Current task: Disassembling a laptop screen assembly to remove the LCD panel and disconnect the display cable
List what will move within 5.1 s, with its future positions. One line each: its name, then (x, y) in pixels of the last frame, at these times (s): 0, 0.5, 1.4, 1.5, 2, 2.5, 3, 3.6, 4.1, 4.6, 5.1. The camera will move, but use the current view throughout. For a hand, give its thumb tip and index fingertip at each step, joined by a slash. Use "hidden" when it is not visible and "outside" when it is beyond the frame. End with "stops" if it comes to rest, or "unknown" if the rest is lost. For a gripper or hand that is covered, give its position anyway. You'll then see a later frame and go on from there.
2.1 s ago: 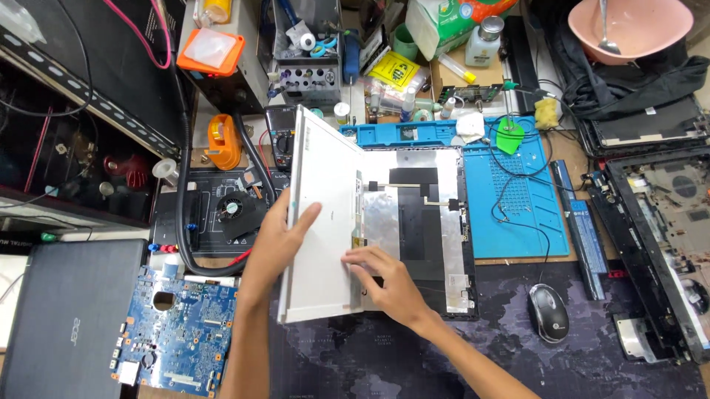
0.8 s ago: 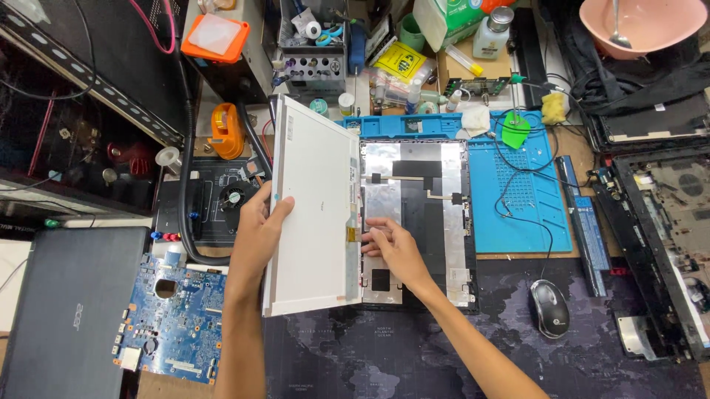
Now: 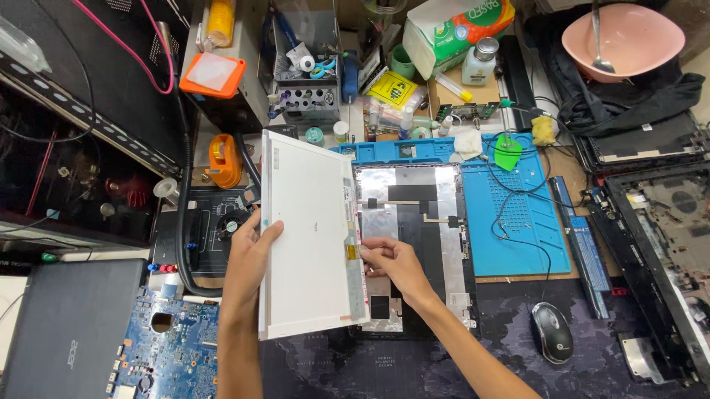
left hand: (284, 223)/(281, 198) (287, 224)/(286, 200) (288, 222)/(288, 198) (289, 222)/(291, 197) (292, 223)/(295, 200) (299, 221)/(304, 201) stops
right hand: (362, 255)/(362, 245) (358, 255)/(363, 245) (365, 248)/(370, 243) (362, 251)/(369, 243) (361, 254)/(360, 245) (351, 263)/(359, 254) (355, 267)/(360, 253) (351, 260)/(359, 257) stops

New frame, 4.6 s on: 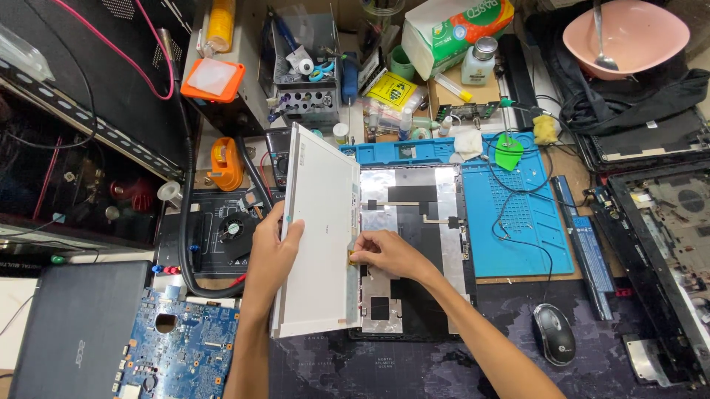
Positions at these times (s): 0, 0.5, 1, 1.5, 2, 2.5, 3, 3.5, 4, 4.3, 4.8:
white-backed LCD panel: (321, 232) (320, 232) (320, 232) (319, 232) (316, 232) (295, 235) (351, 247) (413, 258) (519, 252) (632, 276) outside
left hand: (299, 222)/(305, 202) (298, 222)/(305, 203) (298, 222)/(304, 205) (299, 222)/(306, 205) (294, 222)/(300, 204) (268, 227)/(269, 202) (302, 225)/(313, 219) (345, 231)/(354, 227) (469, 249)/(460, 221) (559, 267)/(557, 247) (556, 278)/(557, 257)
right hand: (350, 262)/(356, 259) (352, 260)/(356, 258) (352, 260)/(356, 258) (353, 260)/(358, 257) (354, 260)/(359, 255) (359, 244)/(361, 256) (407, 253)/(394, 240) (480, 268)/(469, 242) (478, 339)/(505, 313) (621, 326)/(632, 303) outside

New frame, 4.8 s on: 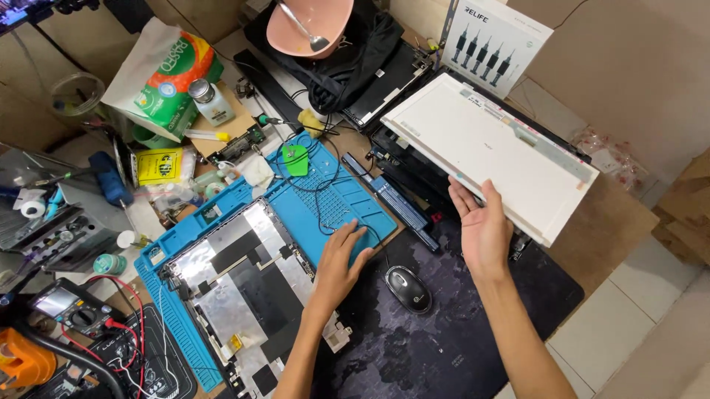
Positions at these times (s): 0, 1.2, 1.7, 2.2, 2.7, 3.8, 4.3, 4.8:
white-backed LCD panel: (489, 153) (479, 151) (479, 153) (463, 159) stops
left hand: (372, 249)/(367, 229) (419, 225)/(414, 199) (434, 217)/(436, 185) (361, 223)/(355, 205) (184, 307)/(183, 296) (220, 315)/(204, 304) (218, 321)/(200, 309) (188, 332)/(158, 315)
right hand: (486, 182)/(478, 179) (458, 199)/(461, 184) (450, 191)/(443, 175) (405, 200)/(405, 182) (289, 272)/(281, 258) (297, 277)/(294, 258) (308, 265)/(302, 238) (317, 259)/(315, 237)

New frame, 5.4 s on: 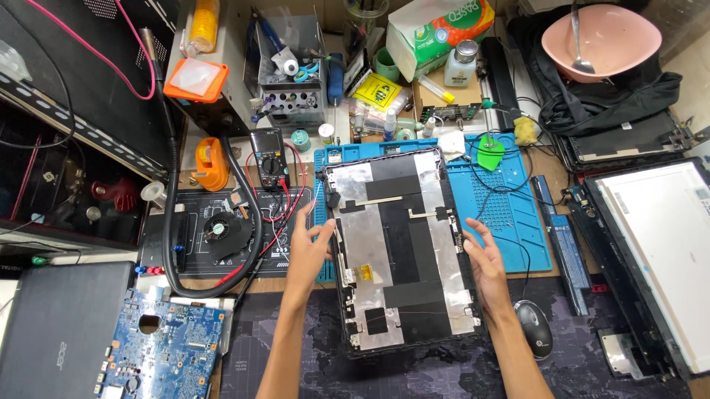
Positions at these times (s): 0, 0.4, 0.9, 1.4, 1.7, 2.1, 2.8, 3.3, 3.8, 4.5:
foil-lined laptop lid cover with cables: (401, 249) (401, 247) (404, 251) (410, 246) (407, 246) (408, 251) (410, 254) (398, 235) stops
left hand: (329, 220)/(314, 203) (331, 252)/(332, 254) (321, 253)/(324, 248) (307, 255)/(304, 284) (309, 239)/(317, 260) (342, 252)/(350, 248) (345, 256)/(346, 267) (336, 251)/(323, 276) (344, 266)/(343, 284) (352, 284)/(358, 305)
right hand: (468, 245)/(470, 224) (470, 244)/(474, 227) (471, 242)/(477, 225) (479, 242)/(483, 227) (477, 242)/(482, 228) (477, 242)/(481, 228) (480, 242)/(475, 228) (522, 239)/(476, 225) (519, 247)/(477, 235) (491, 247)/(507, 240)

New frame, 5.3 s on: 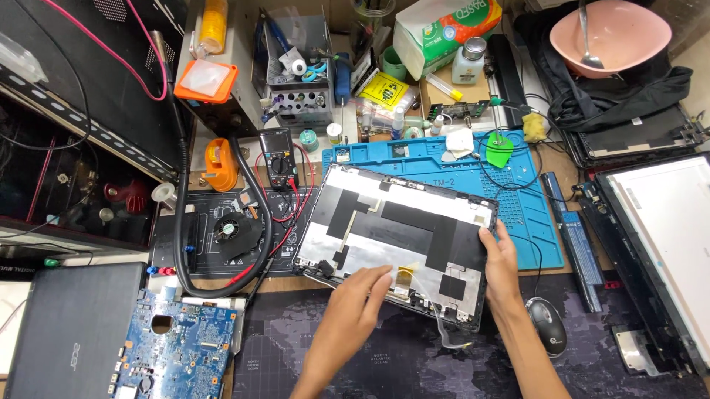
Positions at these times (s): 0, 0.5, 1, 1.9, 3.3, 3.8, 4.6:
foil-lined laptop lid cover with cables: (397, 244) (392, 249) (388, 268) (384, 261) (386, 269) (384, 269) (386, 284)
left hand: (389, 280)/(395, 268) (300, 239)/(303, 225) (304, 240)/(308, 239) (302, 269)/(307, 275) (335, 183)/(337, 181) (337, 186)/(341, 180) (332, 187)/(340, 197)
right hand: (483, 230)/(497, 216) (471, 221)/(470, 205) (478, 223)/(476, 214) (456, 215)/(470, 201) (418, 198)/(432, 175) (423, 190)/(434, 176) (429, 178)/(421, 176)

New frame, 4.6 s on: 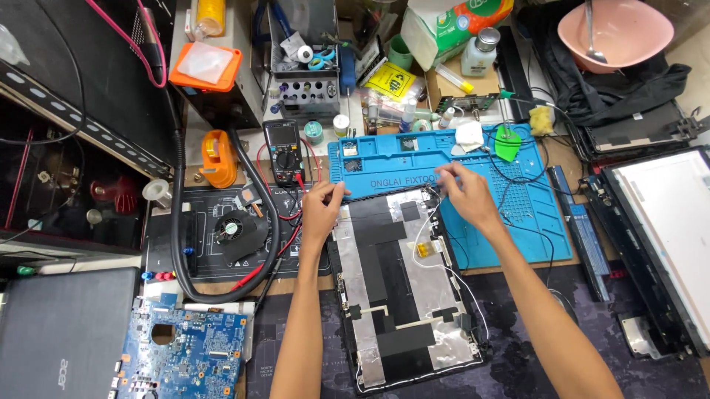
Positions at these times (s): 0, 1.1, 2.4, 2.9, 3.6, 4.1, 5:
foil-lined laptop lid cover with cables: (402, 284) (399, 278) (404, 286) (403, 289) (402, 289) (405, 294) (426, 284)
black wired mouse: (562, 317) (562, 317) (562, 317) (559, 308) (594, 314) stops
left hand: (343, 185)/(351, 195) (343, 187)/(350, 191) (343, 189)/(349, 193) (347, 191)/(350, 194) (391, 198)/(388, 194) (400, 194)/(391, 204) (351, 219)/(352, 227)
right hand: (443, 174)/(434, 172) (319, 89)/(323, 100) (457, 260)/(461, 251) (538, 300)/(562, 280) (572, 314)/(614, 301) (492, 295)/(484, 298) (494, 226)/(498, 227)

